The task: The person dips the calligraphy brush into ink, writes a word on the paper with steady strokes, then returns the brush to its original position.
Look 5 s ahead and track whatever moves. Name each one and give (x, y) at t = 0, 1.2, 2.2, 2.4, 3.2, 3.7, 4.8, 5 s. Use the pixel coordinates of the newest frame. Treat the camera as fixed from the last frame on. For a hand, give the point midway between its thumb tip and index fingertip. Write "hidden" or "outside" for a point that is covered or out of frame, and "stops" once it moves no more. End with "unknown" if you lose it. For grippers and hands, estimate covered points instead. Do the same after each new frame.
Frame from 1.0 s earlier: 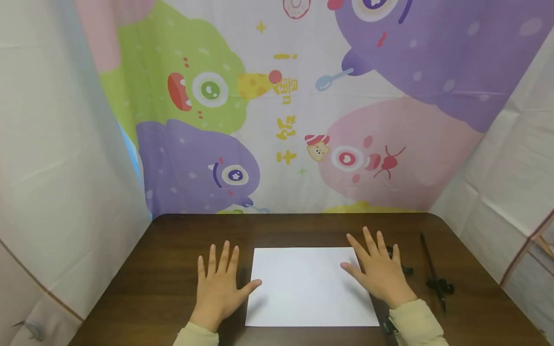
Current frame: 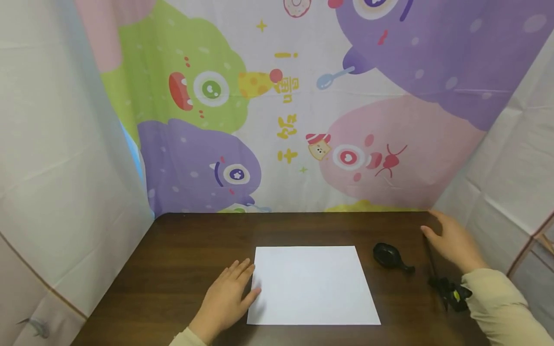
dark calligraphy brush: (435, 268) (433, 266) (432, 264) (432, 264) (436, 252) (436, 232) (427, 214) (420, 222)
left hand: (256, 273) (271, 317) stops
right hand: (414, 215) (421, 242) (420, 252) (420, 252) (426, 234) (425, 223) (410, 215) (406, 219)

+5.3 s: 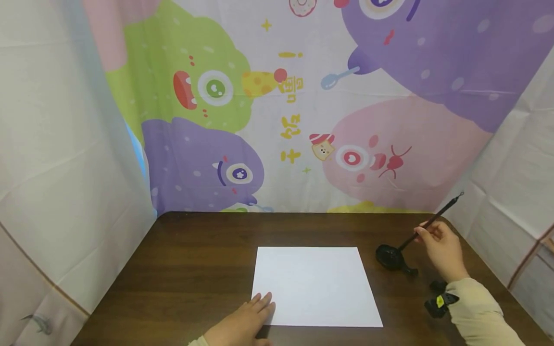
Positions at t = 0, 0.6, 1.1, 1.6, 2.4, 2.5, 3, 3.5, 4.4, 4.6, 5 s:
dark calligraphy brush: (423, 228) (424, 228) (426, 224) (434, 216) (420, 205) (415, 204) (380, 206) (348, 209) (314, 218) (310, 219) (299, 224)
right hand: (408, 225) (408, 226) (413, 220) (418, 215) (402, 207) (397, 207) (368, 205) (336, 211) (305, 220) (300, 221) (291, 225)

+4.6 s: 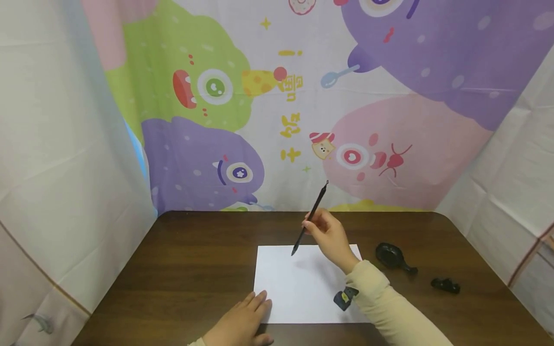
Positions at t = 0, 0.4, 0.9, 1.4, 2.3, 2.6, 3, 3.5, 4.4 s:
dark calligraphy brush: (310, 218) (299, 222) (289, 227) (285, 228) (283, 234) (282, 235) (281, 236) (280, 238) (278, 242)
right hand: (300, 219) (291, 223) (281, 227) (278, 229) (276, 233) (275, 234) (274, 235) (274, 236) (272, 241)

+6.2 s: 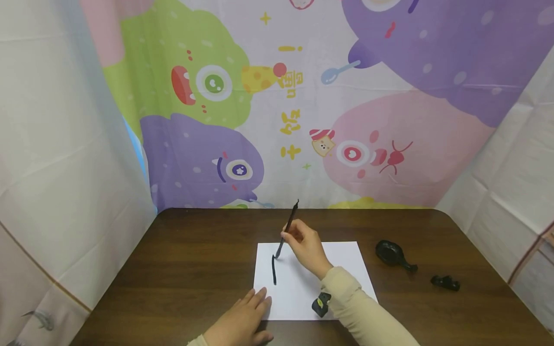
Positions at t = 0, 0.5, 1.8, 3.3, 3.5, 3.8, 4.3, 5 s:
dark calligraphy brush: (287, 229) (288, 232) (291, 236) (292, 229) (293, 226) (293, 226) (299, 226) (298, 230)
right hand: (280, 230) (281, 232) (284, 233) (285, 228) (286, 227) (286, 226) (290, 226) (290, 231)

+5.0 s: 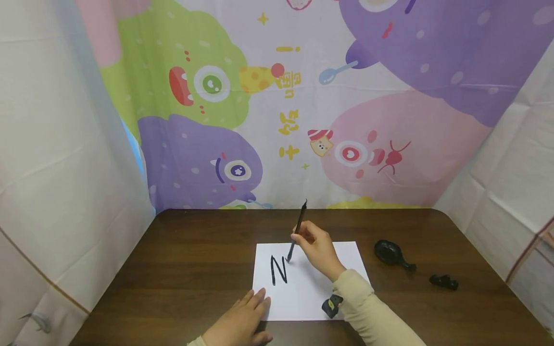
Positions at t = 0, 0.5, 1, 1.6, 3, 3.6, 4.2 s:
dark calligraphy brush: (297, 231) (298, 232) (300, 235) (302, 239) (306, 234) (307, 229) (307, 225)
right hand: (289, 231) (290, 232) (292, 235) (294, 238) (298, 233) (299, 228) (299, 224)

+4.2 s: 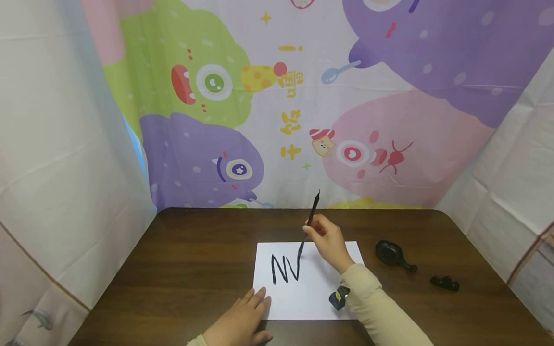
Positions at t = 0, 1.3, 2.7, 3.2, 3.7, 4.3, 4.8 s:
dark calligraphy brush: (308, 225) (315, 225) (314, 233) (313, 236) (313, 238) (316, 237) (328, 227)
right hand: (300, 224) (306, 224) (306, 232) (305, 236) (305, 238) (308, 237) (318, 228)

